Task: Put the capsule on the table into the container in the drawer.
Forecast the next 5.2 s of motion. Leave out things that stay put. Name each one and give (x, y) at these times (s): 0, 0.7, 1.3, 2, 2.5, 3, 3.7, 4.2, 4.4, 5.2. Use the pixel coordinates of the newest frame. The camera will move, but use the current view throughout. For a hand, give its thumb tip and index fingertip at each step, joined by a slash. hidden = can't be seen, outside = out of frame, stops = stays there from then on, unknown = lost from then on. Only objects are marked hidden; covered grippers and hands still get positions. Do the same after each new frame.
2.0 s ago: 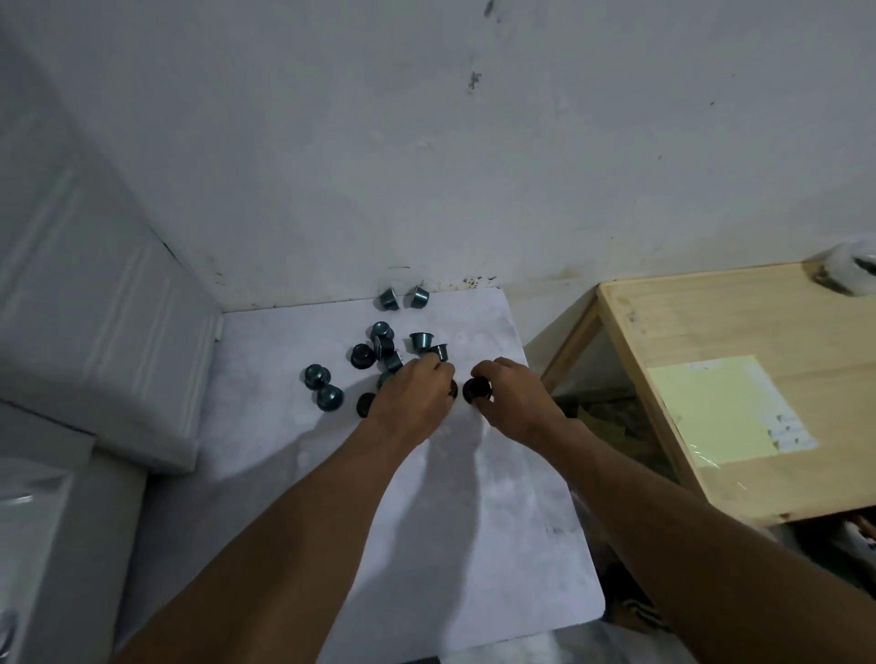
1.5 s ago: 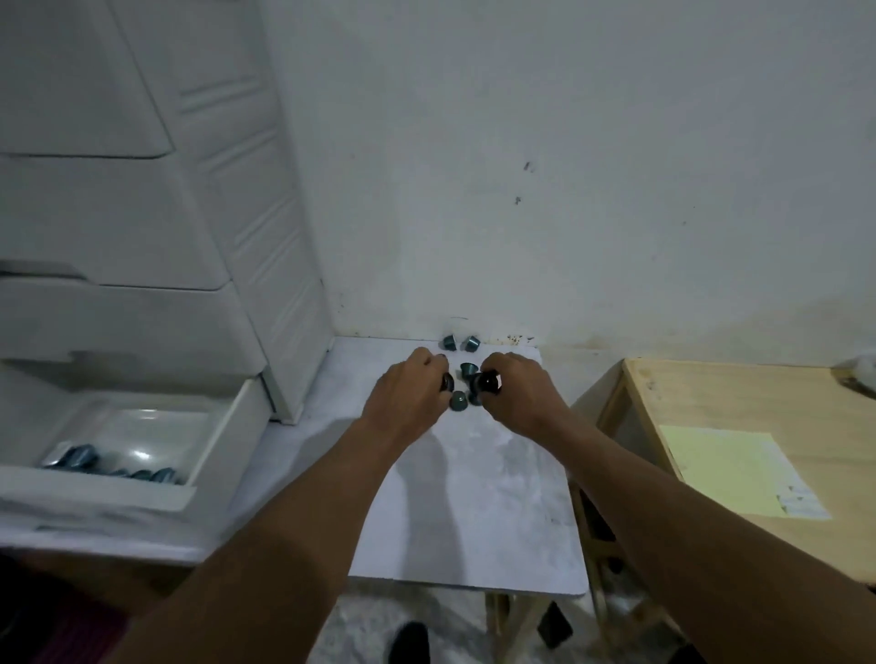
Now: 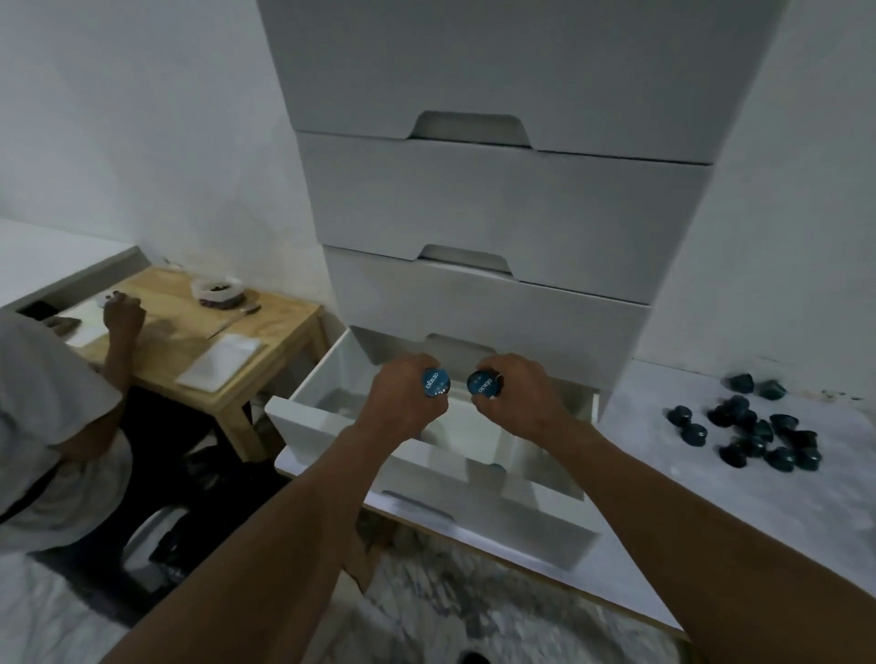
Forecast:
teal capsule with blue lid: (435, 382) (431, 396) (434, 410) (428, 434) stops
teal capsule with blue lid: (485, 383) (465, 410) (460, 422) (450, 440) stops
left hand: (445, 397)/(437, 383) (433, 409)/(440, 388) (435, 418)/(442, 409) (429, 423)/(440, 422) (436, 395)/(434, 380) (457, 401)/(456, 374) (719, 470)/(717, 442) (730, 433)/(722, 419) (707, 406)/(703, 398) (680, 411)/(685, 405)
right hand: (477, 398)/(479, 378) (458, 421)/(459, 401) (454, 425)/(458, 411) (454, 437)/(451, 427) (470, 408)/(475, 395) (511, 414)/(529, 397) (812, 522)/(832, 497) (852, 478)/(853, 458) (806, 445)/(801, 433) (700, 423)/(705, 425)

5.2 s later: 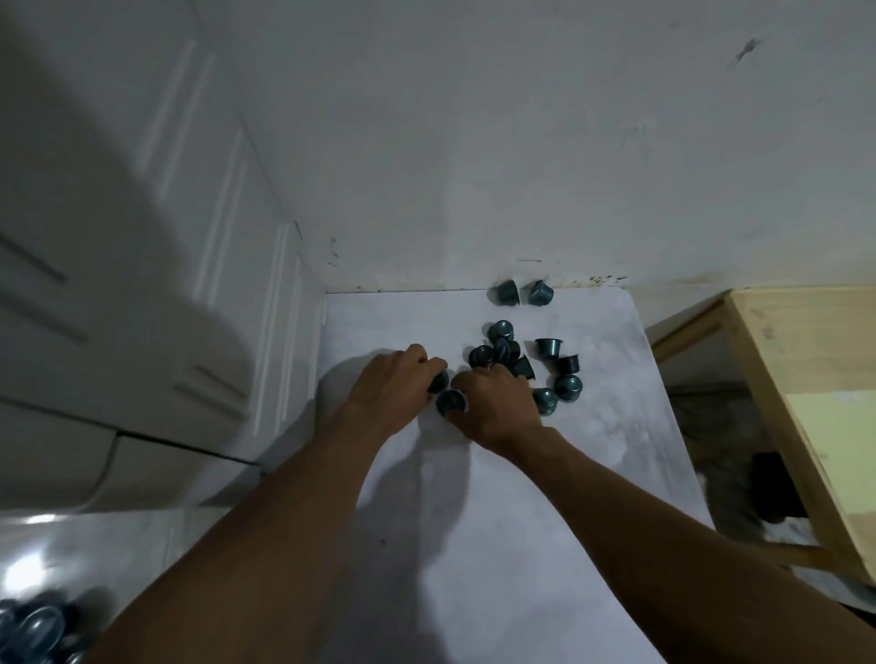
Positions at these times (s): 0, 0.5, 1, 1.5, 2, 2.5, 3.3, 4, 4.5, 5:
teal capsule with blue lid: (438, 381) (429, 373) (447, 380) (440, 584) outside outside outside (52, 591) (73, 594) (80, 622)
teal capsule with white lid: (450, 403) (459, 392) (500, 382) (554, 514) outside outside (102, 590) (118, 581) (139, 582) (127, 606)
left hand: (428, 384)/(436, 369) (425, 372)/(429, 358) (459, 402)/(461, 377) (494, 614)/(463, 578) outside outside outside (36, 631)/(63, 570) (63, 621)/(90, 559) (55, 629)/(81, 598)
right hand: (450, 401)/(460, 393) (461, 395)/(472, 396) (506, 405)/(494, 376) (552, 571)/(542, 520) outside outside (58, 658)/(61, 587) (70, 627)/(92, 581) (83, 630)/(109, 562) (80, 636)/(95, 600)

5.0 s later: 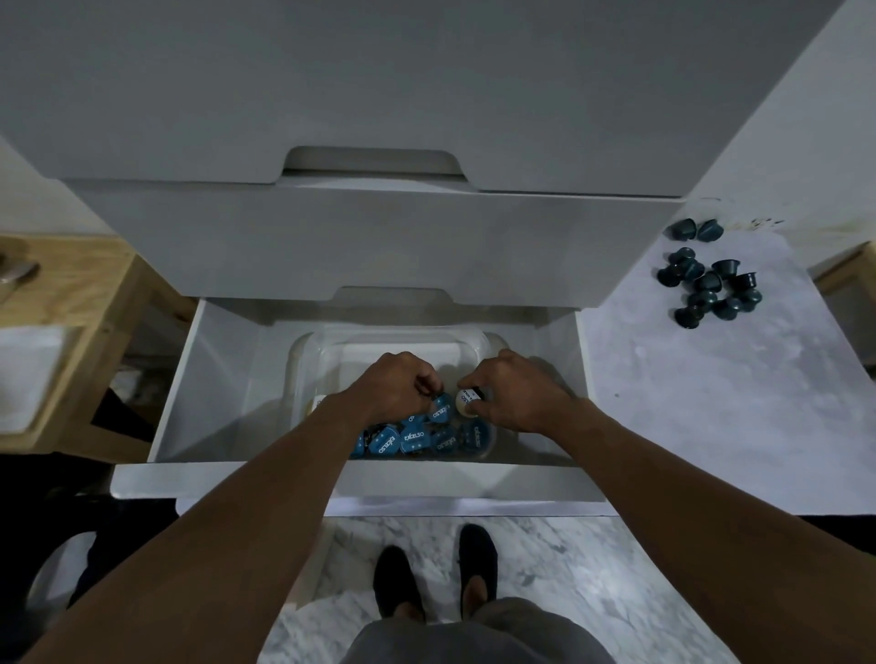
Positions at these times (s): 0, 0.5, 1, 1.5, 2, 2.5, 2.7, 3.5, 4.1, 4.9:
dark capsule with blue lid: (687, 316) (687, 316) (687, 316) (687, 316) (687, 316) (688, 317) (689, 317) (691, 318) (683, 305) (784, 321)
teal capsule with white lid: (701, 301) (701, 301) (701, 301) (701, 301) (701, 301) (701, 301) (701, 301) (700, 304) (694, 299) (803, 318)
left hand: (429, 407)/(439, 392) (428, 396)/(432, 370) (431, 382)/(421, 346) (578, 484)/(577, 455) outside outside (869, 337)/(856, 321) (710, 312)/(697, 299) (699, 297)/(690, 293) (832, 334)/(822, 301)
right hand: (467, 401)/(460, 388) (469, 383)/(463, 359) (510, 372)/(511, 349) (734, 494)/(747, 433) outside outside outside (739, 296)/(728, 290) (721, 288)/(715, 286) (851, 335)/(837, 324)

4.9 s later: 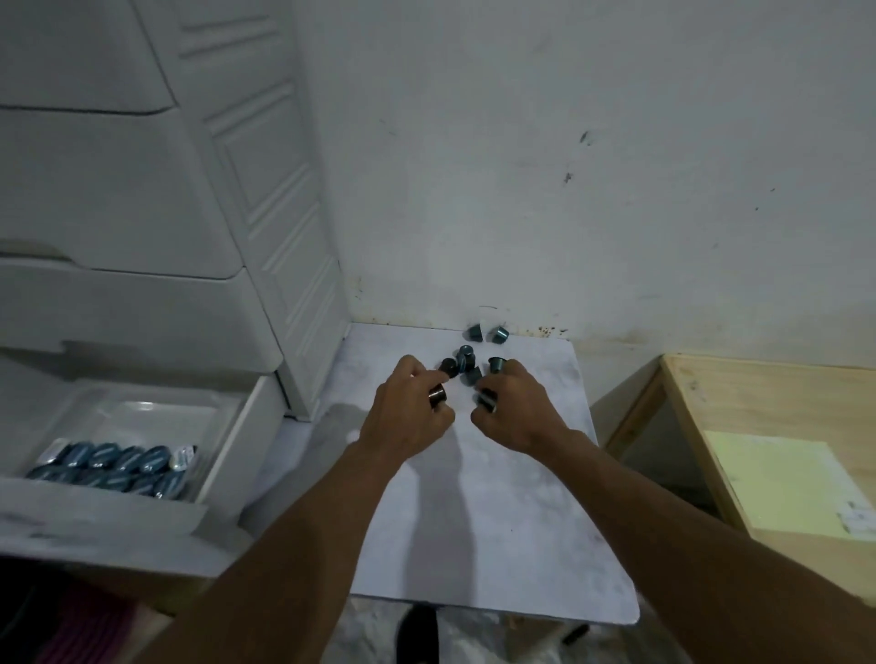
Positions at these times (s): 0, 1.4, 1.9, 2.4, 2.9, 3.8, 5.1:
dark capsule with blue lid: (437, 396) outside (17, 401) (27, 405) (41, 410) (24, 419) outside
teal capsule with white lid: (486, 400) (129, 418) (131, 412) (126, 414) (128, 419) (110, 426) (101, 429)
left hand: (442, 404)/(445, 376) (33, 439)/(36, 401) (48, 414)/(62, 384) (60, 417)/(85, 390) (73, 419)/(91, 406) (61, 417)/(82, 408) (253, 452)/(262, 430)
right hand: (479, 409)/(481, 402) (80, 443)/(95, 404) (104, 423)/(110, 394) (94, 424)/(115, 395) (103, 427)/(120, 406) (91, 429)/(109, 407) (320, 475)/(355, 444)

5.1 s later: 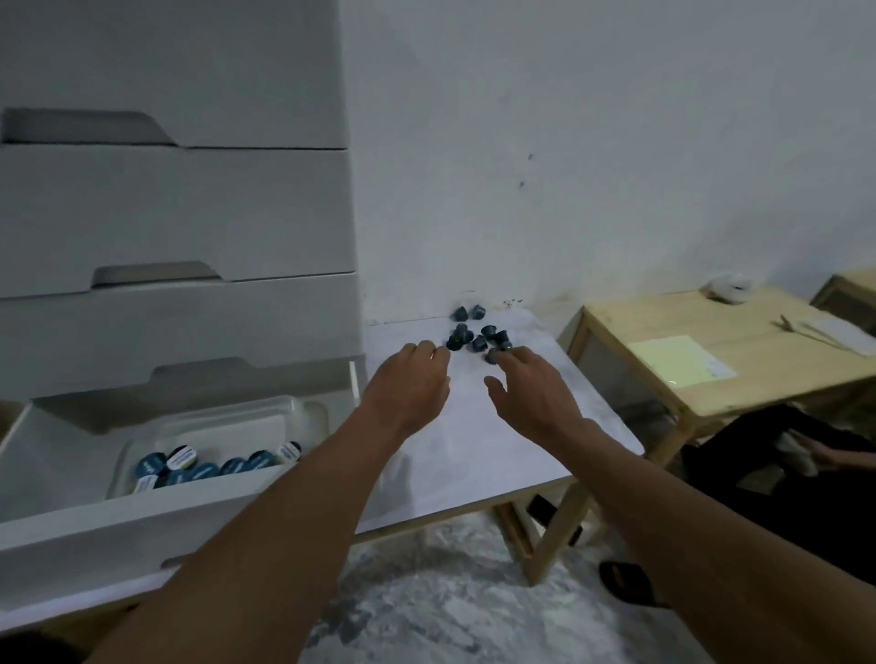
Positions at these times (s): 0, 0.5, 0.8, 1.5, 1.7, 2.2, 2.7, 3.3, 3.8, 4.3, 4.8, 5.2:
teal capsule with white lid: (493, 356) (493, 356) (493, 356) (493, 356) (498, 356) (498, 364) (498, 345) (457, 377) (310, 436) (214, 433) (194, 416) (209, 429)
teal capsule with white lid: (506, 348) (506, 348) (506, 348) (506, 348) (507, 348) (508, 355) (518, 338) (491, 362) (360, 407) (260, 411) (242, 418) (254, 428)
left hand: (446, 370)/(439, 360) (495, 317)/(493, 312) (489, 308)/(489, 308) (503, 338)/(495, 334) (505, 342)/(498, 336) (498, 352)/(499, 349) (506, 338)/(503, 329) (481, 373)/(464, 367) (340, 444)/(311, 438) (231, 434)/(205, 408) (193, 414)/(198, 389) (202, 435)/(211, 420)
right hand: (489, 376)/(495, 357) (532, 329)/(533, 318) (522, 315)/(521, 308) (518, 334)/(510, 333) (514, 337)/(507, 336) (513, 343)/(509, 343) (527, 332)/(514, 325) (495, 368)/(501, 354) (367, 427)/(354, 397) (261, 420)/(245, 396) (243, 427)/(230, 406) (243, 437)/(248, 417)

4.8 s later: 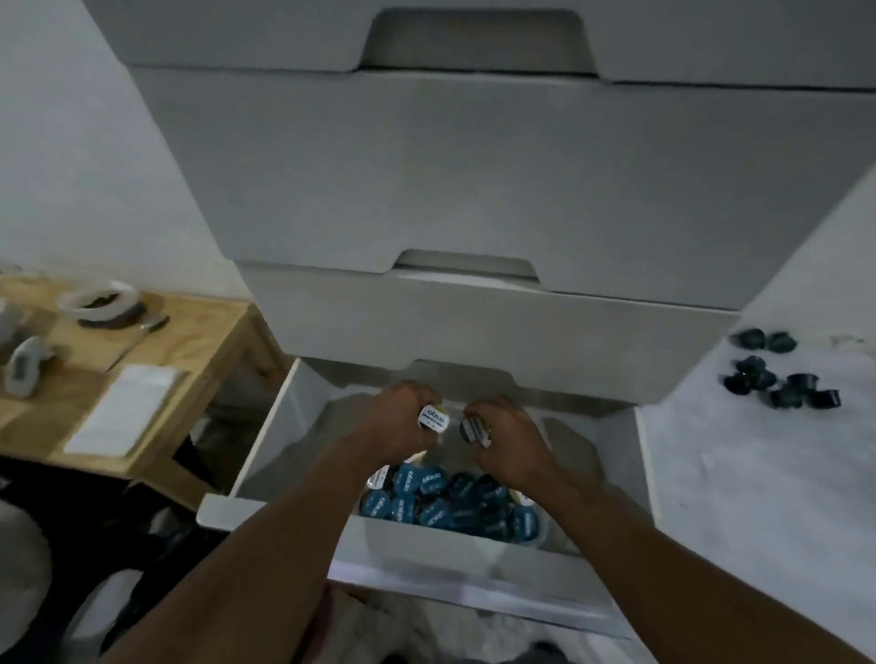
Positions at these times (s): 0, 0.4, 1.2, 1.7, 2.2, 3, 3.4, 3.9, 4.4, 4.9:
teal capsule with white lid: (434, 419) (443, 434) (444, 445) (443, 454) (440, 458) (440, 458) (440, 458) (440, 458) (440, 458) hidden
teal capsule with white lid: (475, 430) (484, 444) (473, 445) (472, 456) (470, 460) (470, 460) (470, 460) (470, 460) (470, 460) hidden
left hand: (439, 425)/(444, 389) (440, 446)/(448, 427) (441, 443)/(447, 429) (439, 451)/(447, 437) (434, 432)/(437, 412) (531, 522)/(529, 490) (774, 554)/(787, 506) outside outside (821, 393)/(810, 384)
right hand: (480, 448)/(467, 414) (477, 459)/(482, 431) (471, 441)/(468, 429) (471, 453)/(468, 439) (484, 443)/(484, 419) (668, 541)/(680, 483) outside outside outside (858, 398)/(847, 385)

